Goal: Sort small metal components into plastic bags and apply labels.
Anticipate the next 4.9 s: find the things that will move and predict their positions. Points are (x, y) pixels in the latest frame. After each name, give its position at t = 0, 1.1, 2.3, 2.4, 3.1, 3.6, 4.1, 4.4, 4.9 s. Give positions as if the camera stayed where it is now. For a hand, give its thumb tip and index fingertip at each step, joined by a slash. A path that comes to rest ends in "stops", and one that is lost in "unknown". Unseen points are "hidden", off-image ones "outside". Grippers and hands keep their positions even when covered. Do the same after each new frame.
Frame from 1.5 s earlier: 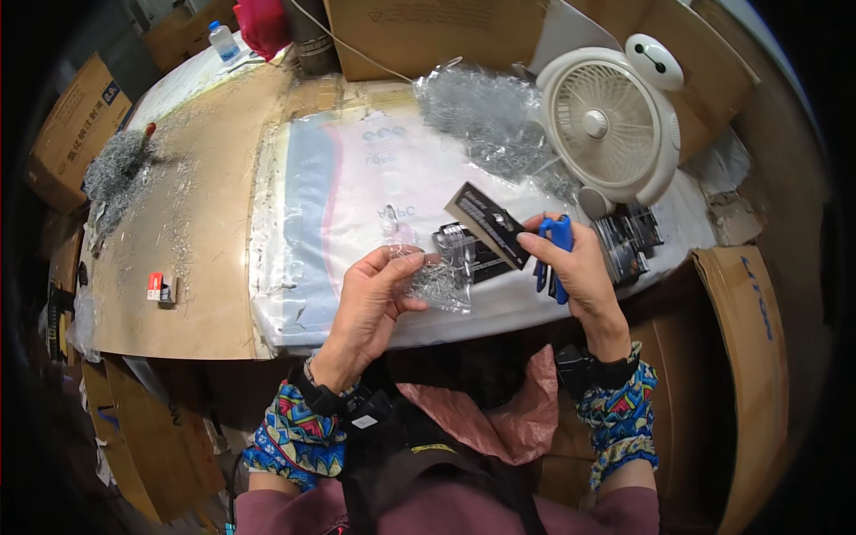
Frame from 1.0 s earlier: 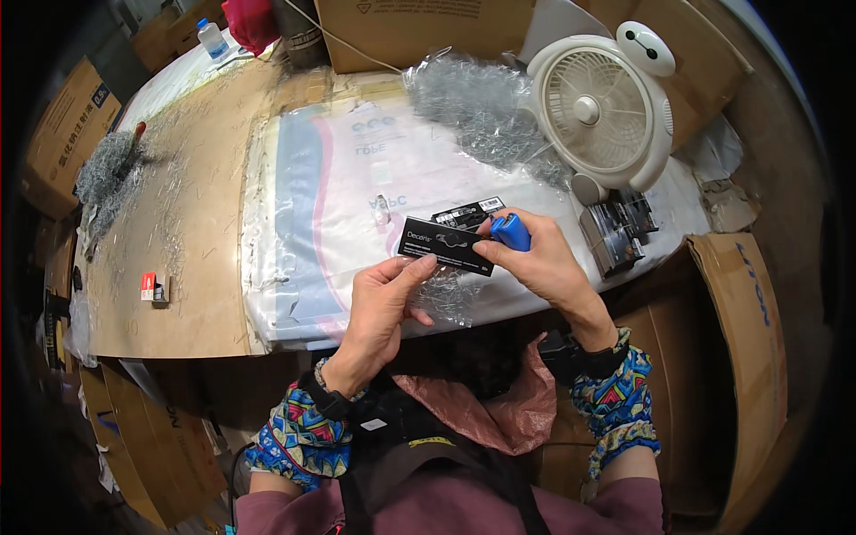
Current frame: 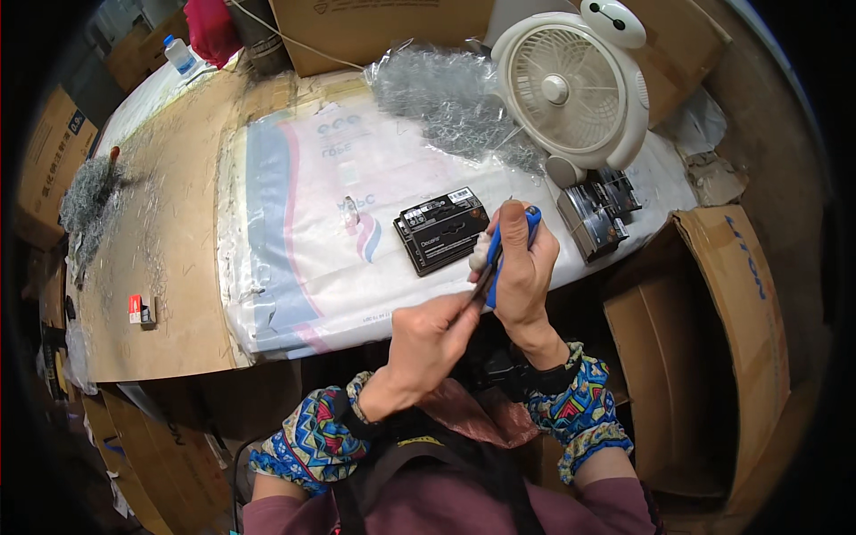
blue stapler: (504, 251) (493, 225) (505, 216) (509, 213) (498, 251) (503, 229) (535, 216) (517, 227) (494, 226)
black label card: (444, 225) (446, 224) (416, 253) (424, 257) (469, 281) hidden hidden hidden hidden
clear bag of metal parts: hidden hidden hidden hidden hidden hidden (351, 186) (390, 270) (409, 293)
black label card: hidden hidden hidden hidden (450, 221) (445, 224) (472, 202) (444, 209) (421, 225)
left hand: (475, 306)/(476, 299) (462, 153)/(455, 150) (404, 272)/(412, 277) (412, 280)/(417, 283) (466, 305)/(464, 300) (409, 128)/(403, 132) (320, 174)/(329, 170) (364, 249)/(372, 244) (388, 269)/(394, 263)
right hand: (517, 206)/(492, 231) (485, 229)/(476, 204) (475, 191)/(478, 197) (509, 166)/(492, 180) (504, 202)/(480, 225) (482, 230)/(487, 191) (504, 216)/(511, 204) (484, 214)/(485, 206) (453, 234)/(459, 228)

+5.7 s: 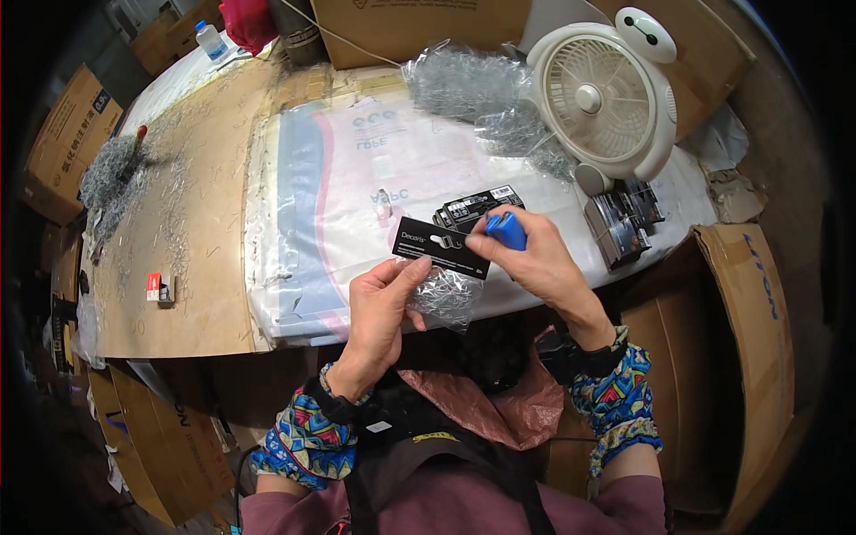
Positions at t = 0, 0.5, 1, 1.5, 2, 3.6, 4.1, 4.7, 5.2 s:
blue stapler: (506, 231) (515, 237) (530, 267) (561, 255) (535, 218) (533, 240) (583, 248) (570, 244) (535, 215)
clear bag of metal parts: (448, 297) (469, 301) (496, 311) (520, 320) hidden hidden hidden hidden hidden
black label card: (443, 247) (462, 264) (506, 300) (533, 284) hidden hidden hidden hidden hidden
clear bag of metal parts: hidden hidden hidden hidden (417, 188) (487, 298) hidden hidden hidden
black label card: hidden hidden (488, 219) (488, 219) (491, 213) (485, 263) hidden hidden hidden
left hand: (426, 259)/(432, 269) (455, 280)/(459, 278) (499, 314)/(489, 313) (482, 134)/(472, 134) (394, 159)/(405, 156) (481, 288)/(483, 284) (514, 251)/(500, 243) (525, 154)/(521, 156) (401, 222)/(410, 216)
right hand: (472, 246)/(480, 237) (517, 186)/(501, 217) (537, 219)/(521, 245) (548, 228)/(552, 227) (532, 218)/(525, 198) (546, 193)/(522, 214) (599, 208)/(576, 222) (563, 217)/(563, 215) (522, 222)/(521, 198)

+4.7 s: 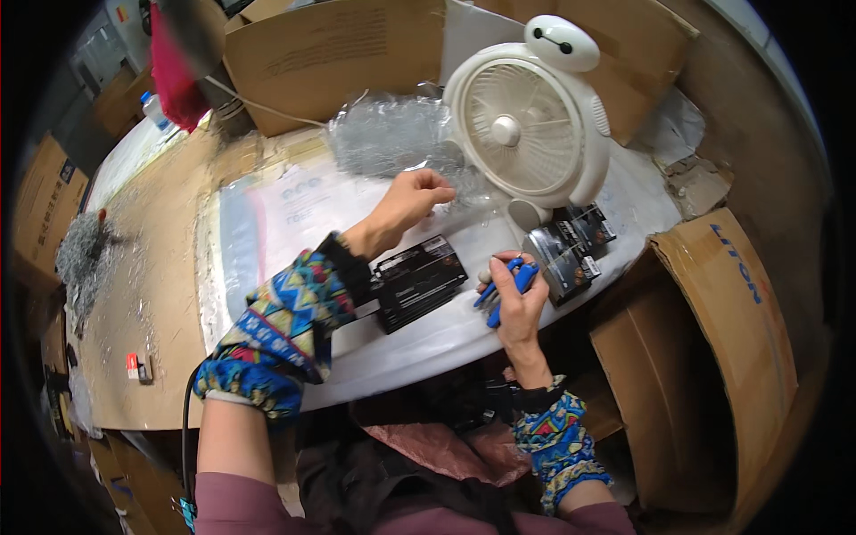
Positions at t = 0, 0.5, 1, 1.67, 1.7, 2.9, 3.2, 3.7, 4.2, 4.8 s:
blue stapler: (507, 288) (465, 265) (450, 289) (456, 277) (448, 281) (499, 280) (498, 282) (467, 262) (472, 282) (432, 291)
clear bag of metal parts: hidden (343, 302) (375, 349) (384, 362) (386, 362) hidden hidden hidden hidden hidden
black label card: (419, 273) (413, 274) (383, 304) (384, 327) (385, 328) hidden hidden hidden hidden hidden
clear bag of metal parts: hidden hidden hidden hidden hidden hidden hidden (317, 272) (372, 347) (384, 365)
black label card: hidden hidden hidden hidden hidden (410, 269) (410, 269) (408, 270) (389, 293) (362, 331)
left hand: (452, 198)/(448, 200) (325, 299)/(334, 290) (375, 343)/(374, 323) (373, 345)/(385, 349) (376, 348)/(386, 349) (379, 208)/(375, 204) (407, 175)/(404, 175) (293, 257)/(309, 252) (360, 331)/(362, 314) (366, 339)/(376, 337)
right hand: (494, 262)/(496, 257) (452, 274)/(448, 250) (415, 302)/(423, 290) (420, 247)/(424, 255) (428, 238)/(427, 252) (474, 267)/(483, 259) (469, 271)/(475, 270) (449, 267)/(452, 240) (437, 281)/(441, 270) (405, 314)/(413, 300)

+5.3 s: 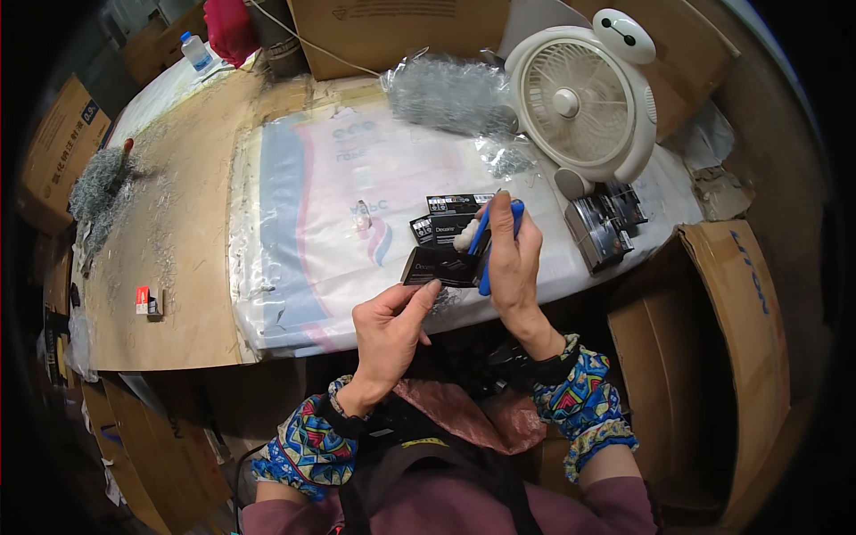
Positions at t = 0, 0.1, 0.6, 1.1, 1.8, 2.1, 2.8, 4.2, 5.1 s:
blue stapler: (494, 241) (494, 244) (513, 267) (545, 247) (505, 231) (532, 233) (507, 230) (537, 239) (542, 222)
clear bag of metal parts: (440, 302) (444, 302) (466, 306) (486, 309) hidden hidden hidden hidden hidden
black label card: (440, 267) (444, 272) (497, 298) (528, 275) hidden hidden hidden hidden hidden
clear bag of metal parts: (510, 162) (510, 162) (510, 162) (510, 162) (385, 213) (423, 284) (429, 311) hidden hidden
black label card: (457, 214) (457, 214) (457, 214) (457, 214) (461, 221) (465, 223) (432, 262) hidden hidden
black label card: hidden hidden hidden hidden hidden hidden (458, 217) (458, 217) (479, 200)
left hand: (433, 286)/(437, 291) (441, 288)/(444, 291) (493, 321)/(482, 321) (484, 152)/(478, 157) (356, 188)/(370, 188) (408, 266)/(412, 255) (417, 279)/(424, 285) (391, 133)/(377, 128) (377, 224)/(382, 221)
right hand: (503, 194)/(480, 219) (505, 198)/(484, 224) (523, 223)/(500, 249) (537, 217)/(533, 222) (494, 233)/(494, 210) (499, 227)/(502, 222) (474, 220)/(481, 221) (517, 227)/(524, 221) (509, 214)/(513, 211)

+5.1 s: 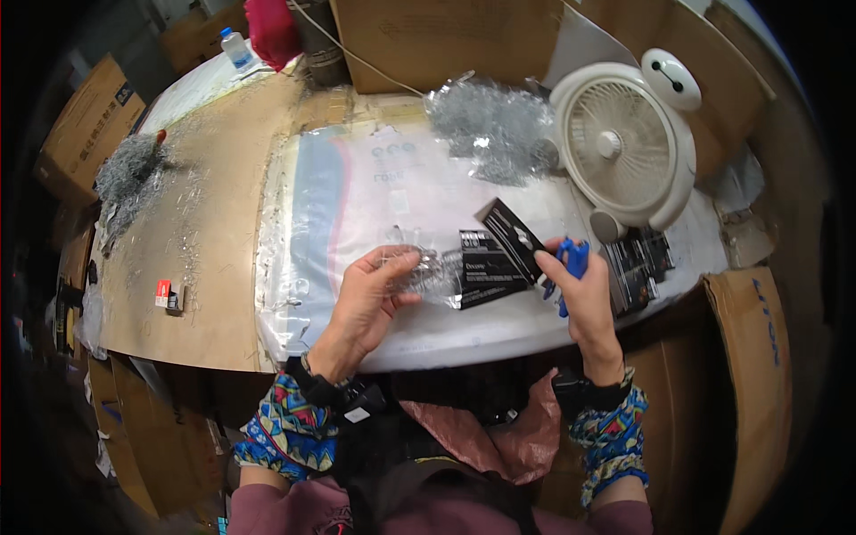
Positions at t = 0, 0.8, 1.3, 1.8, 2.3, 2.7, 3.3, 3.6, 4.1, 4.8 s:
blue stapler: (571, 265) (558, 265) (537, 278) (559, 298) (538, 276) (562, 264) (511, 270) (540, 255) (525, 271) (540, 270)
clear bag of metal parts: (428, 273) (464, 330) (488, 333) (494, 372) hidden hidden hidden hidden hidden hidden
black label card: (512, 238) (470, 291) (487, 306) hidden hidden hidden hidden hidden hidden hidden
clear bag of metal parts: hidden hidden hidden hidden hidden (409, 276) (441, 324) (444, 324) (477, 332) hidden
black label card: hidden hidden (506, 256) (506, 256) (492, 252) (494, 237) (437, 281) (444, 289) (470, 308) hidden
left hand: (409, 254)/(414, 250) (456, 308)/(458, 310) (481, 325)/(485, 320) (503, 295)/(488, 308) (469, 161)/(468, 158) (397, 252)/(403, 248) (428, 294)/(434, 289) (435, 303)/(441, 304) (467, 321)/(472, 316) (444, 147)/(434, 144)
right hand: (540, 255)/(544, 251) (572, 219)/(548, 226) (539, 244)/(525, 260) (546, 265)/(544, 275) (523, 280)/(526, 257) (532, 252)/(535, 243) (474, 279)/(481, 270) (553, 206)/(531, 218) (523, 228)/(510, 250) (519, 269)/(529, 238)

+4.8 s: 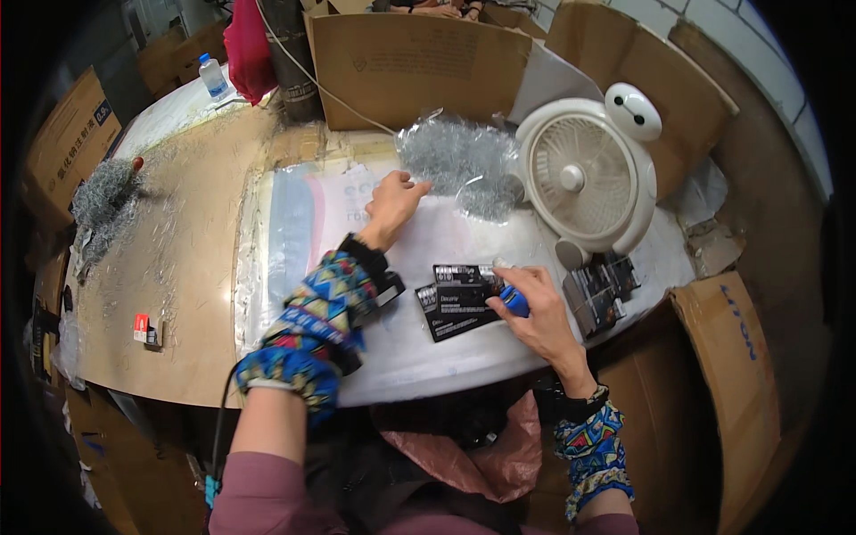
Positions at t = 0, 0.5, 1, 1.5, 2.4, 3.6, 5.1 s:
blue stapler: (514, 300) (543, 287) (504, 304) (483, 299) (502, 308) (508, 298) (496, 307)
clear bag of metal parts: hidden (385, 225) (423, 349) (432, 365) (462, 364) hidden hidden
black label card: (465, 286) (489, 270) (440, 300) (426, 316) (460, 336) hidden hidden
clear bag of metal parts: hidden hidden hidden hidden hidden (401, 242) (449, 368)
black label card: hidden hidden hidden hidden (462, 290) (469, 286) (443, 338)
left hand: (418, 182)/(408, 179) (363, 208)/(367, 201) (411, 323)/(413, 310) (412, 332)/(419, 338) (453, 352)/(457, 353) (375, 225)/(382, 226) (443, 352)/(447, 351)
right hand: (494, 300)/(503, 270) (512, 285)/(517, 276) (469, 306)/(472, 295) (456, 314)/(462, 303) (498, 276)/(489, 289) (499, 298)/(498, 279) (501, 267)/(483, 292)

